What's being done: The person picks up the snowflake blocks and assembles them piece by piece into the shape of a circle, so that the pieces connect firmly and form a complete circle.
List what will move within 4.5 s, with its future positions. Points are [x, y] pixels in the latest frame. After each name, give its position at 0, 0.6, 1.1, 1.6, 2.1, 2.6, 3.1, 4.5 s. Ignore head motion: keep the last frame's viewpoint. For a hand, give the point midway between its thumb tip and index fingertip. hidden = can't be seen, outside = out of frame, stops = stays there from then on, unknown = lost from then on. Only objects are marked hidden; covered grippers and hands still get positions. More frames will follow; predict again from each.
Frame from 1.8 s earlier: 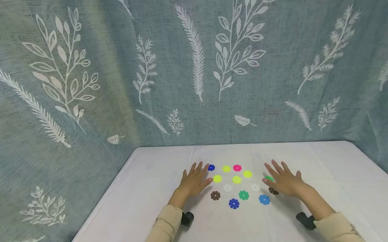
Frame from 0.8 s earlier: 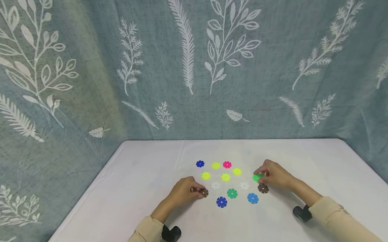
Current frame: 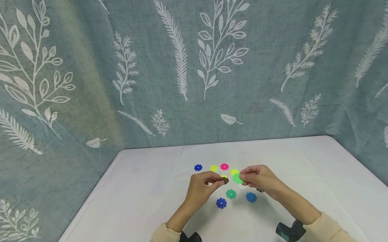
brown snowflake block: [225, 180] [225, 179] [227, 182] [229, 182] [223, 194] [218, 196] [219, 195] [222, 198]
bright green snowflake block: [238, 178] [234, 183] [236, 181] [234, 183] [230, 189] [224, 189] stops
brown snowflake block: [260, 190] [260, 190] [260, 190] [260, 190] [260, 190] [260, 190] [262, 185] [230, 186]
left hand: [216, 179] [217, 179] [218, 180] [220, 182] [218, 185] [214, 187] stops
right hand: [231, 173] [227, 179] [228, 177] [226, 179] [223, 183] [251, 178] [253, 183] [222, 185]

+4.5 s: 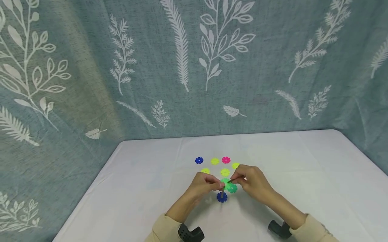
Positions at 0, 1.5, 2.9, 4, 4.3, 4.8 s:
brown snowflake block: [222, 193] [212, 195] hidden [207, 211] [204, 207] [205, 205]
bright green snowflake block: [226, 184] [216, 188] [218, 192] [207, 198] [202, 195] [204, 194]
brown snowflake block: [231, 181] [223, 181] [224, 186] [213, 192] [206, 187] [207, 187]
light blue snowflake block: hidden [256, 190] [230, 185] [220, 186] [212, 180] [212, 180]
left hand: [215, 183] [212, 180] [213, 183] [208, 181] [200, 177] [200, 177]
right hand: [223, 181] [246, 188] [222, 179] [216, 182] [215, 189] [214, 194]

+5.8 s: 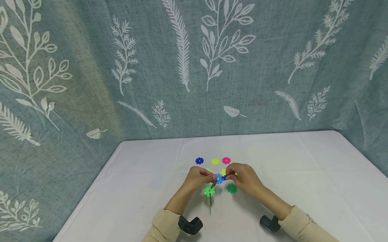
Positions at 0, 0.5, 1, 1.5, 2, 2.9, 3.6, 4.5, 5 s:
brown snowflake block: [211, 203] [215, 203] [215, 207] [207, 206] [208, 206] [211, 207] [220, 219] [224, 217] [228, 218]
bright green snowflake block: [209, 191] [213, 193] [211, 198] [205, 198] [206, 198] [210, 199] [214, 209] [217, 210] [220, 212]
brown snowflake block: [213, 184] [216, 186] [213, 191] [207, 190] [208, 190] [213, 191] [215, 201] [216, 201] [218, 203]
light blue snowflake block: [219, 179] [221, 179] [217, 185] [211, 185] [213, 185] [216, 185] [215, 191] stops
dark blue snowflake block: [224, 177] [224, 177] [222, 178] [217, 178] [219, 178] [221, 179] [221, 185] [217, 184] [218, 187]
teal green snowflake block: [232, 188] [232, 188] [232, 188] [232, 188] [233, 188] [228, 176] [227, 181] [222, 177] [223, 180]
white snowflake block: hidden hidden hidden hidden hidden hidden hidden [244, 180] [232, 176]
right hand: [218, 175] [218, 174] [214, 177] [223, 182] [225, 183] [220, 172] [219, 176] [236, 177] [223, 177]

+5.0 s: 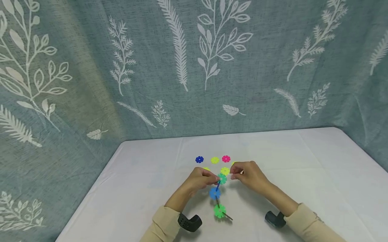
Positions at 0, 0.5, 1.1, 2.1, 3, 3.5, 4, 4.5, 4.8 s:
brown snowflake block: [228, 216] [230, 216] [230, 216] [215, 216] [210, 219] [215, 221] [213, 221] [227, 226] [228, 223]
bright green snowflake block: [219, 211] [221, 211] [221, 211] [207, 213] [204, 213] [208, 215] [205, 215] [218, 223] [218, 221]
brown snowflake block: [218, 202] [218, 203] [218, 202] [202, 205] [201, 205] [205, 206] [204, 206] [213, 214] [213, 214]
light blue snowflake block: [215, 193] [215, 193] [215, 194] [199, 198] [200, 197] [205, 198] [205, 200] [208, 206] [208, 206]
dark blue snowflake block: [218, 186] [217, 186] [217, 186] [200, 191] [203, 191] [207, 193] [209, 196] stops
teal green snowflake block: [222, 179] [221, 178] [221, 179] [203, 184] [206, 185] [212, 187] [213, 185] [211, 189] [209, 189]
white snowflake block: [231, 175] [228, 175] [227, 176] [206, 178] [210, 178] [217, 181] [217, 180] [216, 183] [214, 183]
white snowflake block: hidden hidden hidden [215, 179] [221, 175] [224, 177] [223, 178] [222, 179] [219, 177]
left hand: [211, 177] [210, 178] [210, 178] [199, 177] [201, 177] [207, 178] [207, 179] [209, 174] [206, 175]
right hand: [222, 176] [220, 174] [219, 174] [209, 174] [214, 171] [215, 171] [214, 172] [213, 170] [216, 164]

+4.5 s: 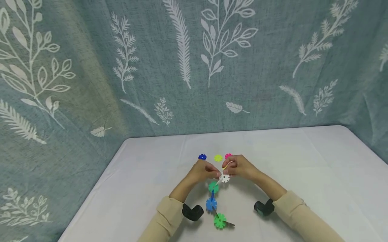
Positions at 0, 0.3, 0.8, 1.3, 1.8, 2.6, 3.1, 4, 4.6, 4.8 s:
brown snowflake block: [229, 225] [230, 222] [229, 217] [237, 215] [246, 212] stops
bright green snowflake block: [220, 221] [221, 219] [220, 217] [228, 215] [236, 214] stops
brown snowflake block: [215, 212] [216, 212] [215, 211] [222, 208] [229, 208] [227, 209] stops
light blue snowflake block: [211, 204] [211, 204] [209, 203] [215, 202] [222, 203] [220, 205] stops
yellow snowflake block: hidden hidden hidden hidden hidden [238, 161] [239, 163] [232, 167] stops
right hand: [216, 168] [219, 163] [221, 168] [223, 169] [222, 168] [223, 163] [232, 161] [225, 162] stops

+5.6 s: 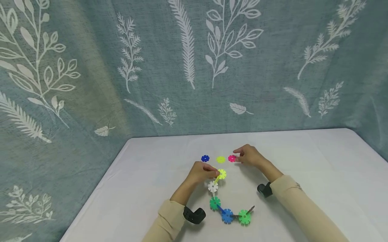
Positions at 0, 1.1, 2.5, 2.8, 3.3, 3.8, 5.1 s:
brown snowflake block: [251, 210] [250, 206] [246, 201] [242, 196] [241, 195] [243, 195] [241, 189]
bright green snowflake block: [244, 217] [244, 213] [243, 209] [239, 205] [238, 203] [240, 203] [241, 197]
brown snowflake block: [236, 216] [236, 213] [236, 211] [232, 207] [231, 206] [233, 206] [238, 203]
light blue snowflake block: [227, 216] [227, 213] [227, 213] [225, 211] [224, 210] [226, 210] [234, 210]
teal green snowflake block: [215, 203] [215, 201] [212, 205] [209, 205] [209, 204] [211, 204] [218, 212]
white snowflake block: [213, 194] [213, 192] [210, 198] [205, 198] [205, 197] [207, 197] [210, 207]
white snowflake block: [213, 186] [212, 184] [208, 192] [203, 191] [202, 191] [205, 190] [204, 202]
yellow snowflake block: [216, 180] [216, 177] [209, 185] [204, 184] [203, 183] [206, 184] [202, 195]
yellow snowflake block: [221, 174] [221, 173] [212, 180] [206, 179] [206, 178] [209, 177] [199, 187]
pink snowflake block: [232, 158] [233, 168] [218, 172] [211, 171] [211, 171] [214, 170] [202, 178]
yellow snowflake block: [221, 159] [221, 159] [221, 159] [221, 159] [222, 161] [224, 164] [206, 172]
left hand: [211, 171] [210, 169] [208, 171] [202, 170] [202, 170] [204, 169] [195, 171]
right hand: [225, 155] [227, 166] [211, 169] [214, 157] [215, 161] [215, 162] [205, 169]

